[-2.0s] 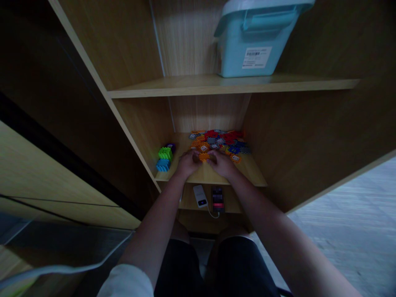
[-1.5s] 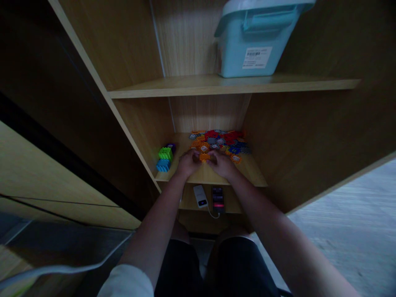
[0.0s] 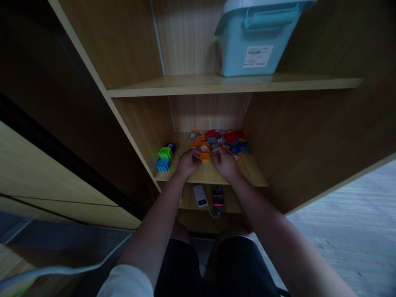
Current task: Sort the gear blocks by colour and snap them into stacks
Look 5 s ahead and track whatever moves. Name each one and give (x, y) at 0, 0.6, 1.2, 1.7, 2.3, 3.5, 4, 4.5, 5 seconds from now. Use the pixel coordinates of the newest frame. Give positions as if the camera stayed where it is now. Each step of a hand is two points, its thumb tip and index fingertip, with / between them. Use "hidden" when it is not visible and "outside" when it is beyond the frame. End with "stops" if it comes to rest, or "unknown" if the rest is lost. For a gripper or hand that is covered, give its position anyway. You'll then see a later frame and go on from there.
orange gear tile with sticker: (236, 157) (236, 157) (236, 157) hidden hidden (201, 154) (202, 156) stops
right hand: (214, 156)/(212, 152) (214, 160)/(209, 156) (213, 160)/(208, 157) (228, 156)/(229, 152) (224, 159)/(223, 155) (206, 161)/(204, 156) (205, 161)/(204, 159) (208, 159)/(208, 155) (208, 159)/(208, 154)

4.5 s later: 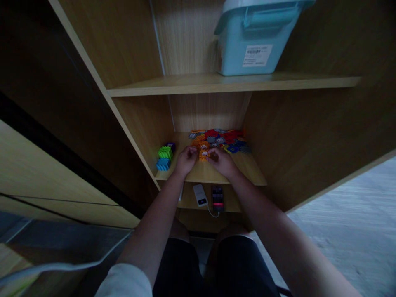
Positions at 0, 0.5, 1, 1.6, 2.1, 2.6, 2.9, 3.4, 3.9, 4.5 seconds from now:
plain orange gear tile: hidden hidden hidden hidden (215, 153) (216, 153) (216, 153) (215, 151) (202, 155) (202, 153)
right hand: (208, 158)/(208, 154) (207, 159)/(208, 154) (207, 159)/(207, 154) (217, 156)/(216, 156) (219, 158)/(220, 155) (219, 156)/(220, 156) (220, 156)/(221, 153) (218, 155)/(220, 151) (205, 160)/(204, 156) (207, 158)/(203, 155)

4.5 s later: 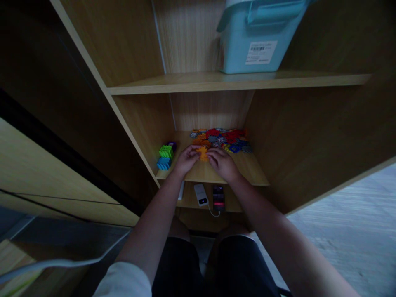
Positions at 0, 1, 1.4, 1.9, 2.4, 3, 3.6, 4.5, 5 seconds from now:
right hand: (208, 157)/(204, 155) (208, 158)/(203, 154) (208, 157)/(205, 154) (209, 157)/(209, 151) (209, 157)/(208, 151) (209, 158)/(208, 151) (216, 153)/(213, 149) stops

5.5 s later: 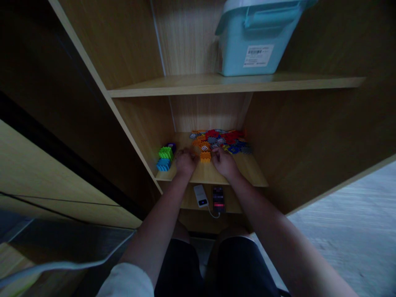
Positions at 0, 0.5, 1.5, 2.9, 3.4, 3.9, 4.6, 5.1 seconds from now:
orange gear tile with sticker: (196, 151) (195, 150) (204, 152) stops
orange gear tile with sticker: (205, 148) (205, 148) (205, 148) (205, 148) (205, 148) (205, 148) (194, 152) (195, 153)
left hand: (195, 157)/(191, 153) (188, 152)/(192, 149) (194, 153)/(199, 149) (203, 161)/(202, 150) (196, 151)/(199, 149) (199, 147)/(203, 148) (191, 154)/(192, 152) (193, 153)/(191, 151)

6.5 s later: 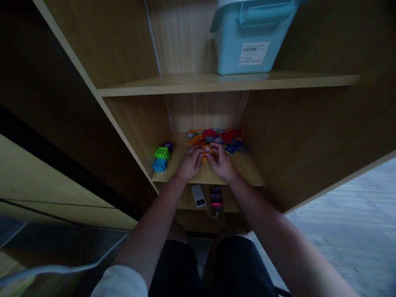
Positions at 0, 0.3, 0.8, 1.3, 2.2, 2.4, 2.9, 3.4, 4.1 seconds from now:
left hand: (202, 155)/(206, 153) (204, 157)/(207, 153) (201, 156)/(204, 153) (199, 153)/(202, 151) (192, 155)/(197, 149) (194, 156)/(198, 151) (200, 161)/(200, 150) stops

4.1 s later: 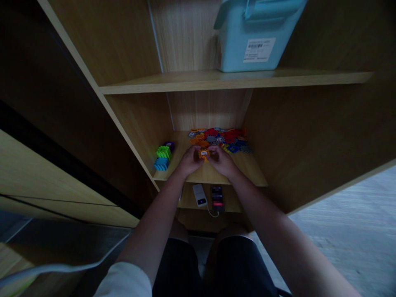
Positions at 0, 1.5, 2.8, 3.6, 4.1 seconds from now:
left hand: (202, 159)/(201, 149) (194, 151)/(195, 147) (196, 156)/(195, 150) (199, 161)/(198, 153) (198, 161)/(198, 153)
right hand: (206, 156)/(208, 150) (211, 150)/(210, 149) stops

